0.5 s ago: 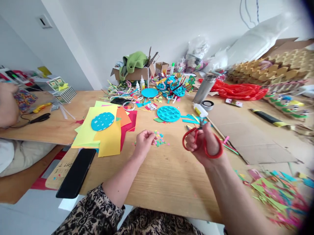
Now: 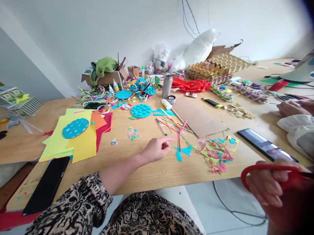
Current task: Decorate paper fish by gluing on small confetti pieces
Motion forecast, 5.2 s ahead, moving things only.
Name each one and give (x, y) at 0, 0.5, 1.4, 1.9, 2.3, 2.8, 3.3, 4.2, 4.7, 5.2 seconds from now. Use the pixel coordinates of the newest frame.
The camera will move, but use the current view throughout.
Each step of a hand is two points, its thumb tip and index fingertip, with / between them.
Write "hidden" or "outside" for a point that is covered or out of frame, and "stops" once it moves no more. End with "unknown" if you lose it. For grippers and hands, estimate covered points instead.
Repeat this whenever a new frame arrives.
red-handled scissors: hidden hidden (163, 185) (162, 165) (161, 161) (162, 164) stops
left hand: (169, 149)/(170, 151) (187, 147)/(191, 149) (126, 131)/(127, 128) (123, 131)/(124, 128) (124, 132)/(126, 129) (124, 132)/(127, 129) (121, 131)/(124, 129) (99, 124)/(101, 124) (97, 142)/(104, 137) (101, 146)/(110, 143)

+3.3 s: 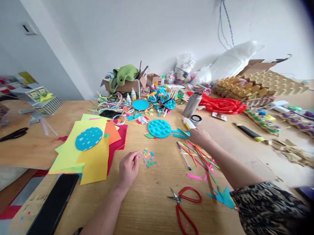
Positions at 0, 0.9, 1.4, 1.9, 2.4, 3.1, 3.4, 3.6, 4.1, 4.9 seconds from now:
left hand: (137, 156)/(141, 153) (114, 144)/(116, 141) (109, 164)/(117, 159) (112, 167)/(122, 165) (118, 162)/(128, 157) (118, 156)/(128, 151) (112, 152)/(119, 147) (103, 151)/(108, 145) (100, 151)/(105, 145) (103, 150)/(108, 145)
right hand: (188, 136)/(189, 136) (145, 166)/(140, 149) (135, 185)/(130, 166) (136, 178)/(133, 167) (138, 168)/(138, 157) (139, 158)/(130, 154) (139, 159)/(136, 153) (139, 157)/(136, 155) (128, 183)/(125, 165) (125, 186)/(124, 170)

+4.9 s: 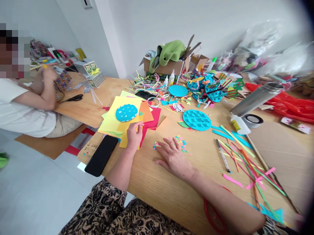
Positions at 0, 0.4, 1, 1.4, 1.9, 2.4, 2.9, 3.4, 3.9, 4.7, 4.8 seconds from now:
right hand: (156, 161)/(155, 148) (157, 160)/(156, 151) (156, 158)/(156, 150) (157, 156)/(158, 146) (157, 161)/(160, 145) (152, 165)/(159, 145) (154, 165)/(162, 145) (151, 171)/(160, 148) (148, 170)/(158, 147) (165, 164)/(176, 144) (173, 166)/(187, 147)

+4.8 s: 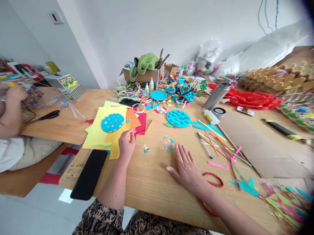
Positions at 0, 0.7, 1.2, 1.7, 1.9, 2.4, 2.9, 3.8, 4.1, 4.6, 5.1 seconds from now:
orange paper strip: (149, 125) (149, 125) (149, 125) (149, 125) (149, 125) (149, 125) (150, 121) (145, 136) (145, 136) (151, 123) (151, 120)
larger pile of colorful confetti: (168, 144) (166, 144) (165, 143) (164, 142) (163, 142) stops
left hand: (133, 133)/(135, 129) (134, 133)/(136, 129) (134, 134)/(137, 129) (134, 133)/(137, 129) (135, 134)/(138, 130) (133, 133)/(136, 129) (134, 134)/(137, 130) (139, 132)/(139, 135) (137, 132)/(137, 135) (134, 130)/(135, 131) (138, 132)/(137, 131)
right hand: (166, 166)/(175, 145) (157, 147)/(160, 132) (165, 156)/(165, 131) (161, 148)/(162, 131) (154, 151)/(154, 132) (156, 151)/(158, 133) (151, 127)/(147, 127) (152, 143)/(150, 138) (154, 141)/(153, 137) (159, 126)/(158, 124) (156, 120)/(157, 120)

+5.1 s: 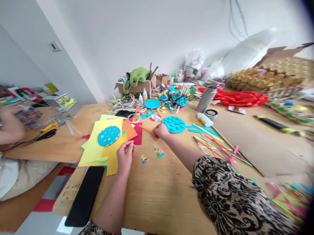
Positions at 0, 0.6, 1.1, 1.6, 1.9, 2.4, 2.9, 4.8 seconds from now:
orange paper strip: (147, 129) (182, 124) hidden hidden hidden hidden hidden hidden
left hand: (133, 143)/(133, 142) (135, 144)/(134, 142) (135, 144)/(133, 142) (135, 144)/(133, 143) (136, 144)/(134, 143) (137, 146)/(136, 143) (137, 146)/(138, 143) (154, 134)/(156, 133)
right hand: (151, 129)/(153, 129) (183, 123)/(184, 124) (211, 128)/(211, 128) (210, 127)/(210, 129) (180, 129)/(181, 125) (173, 127)/(173, 114) (156, 163)/(153, 142) unknown

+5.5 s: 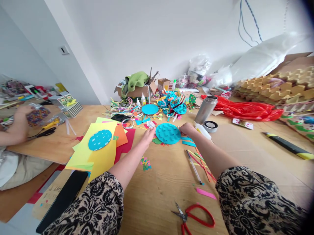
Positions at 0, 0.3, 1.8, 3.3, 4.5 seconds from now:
large blue paper disc with scale cutouts: (168, 134) (169, 128) (218, 166) stops
green leaf-shaped paper piece: (157, 141) (157, 141) (157, 141) (158, 159) (164, 183)
left hand: (156, 127)/(158, 129) (158, 123)/(158, 126) (142, 169)/(144, 161) (128, 151)/(131, 148) (130, 152)/(133, 149)

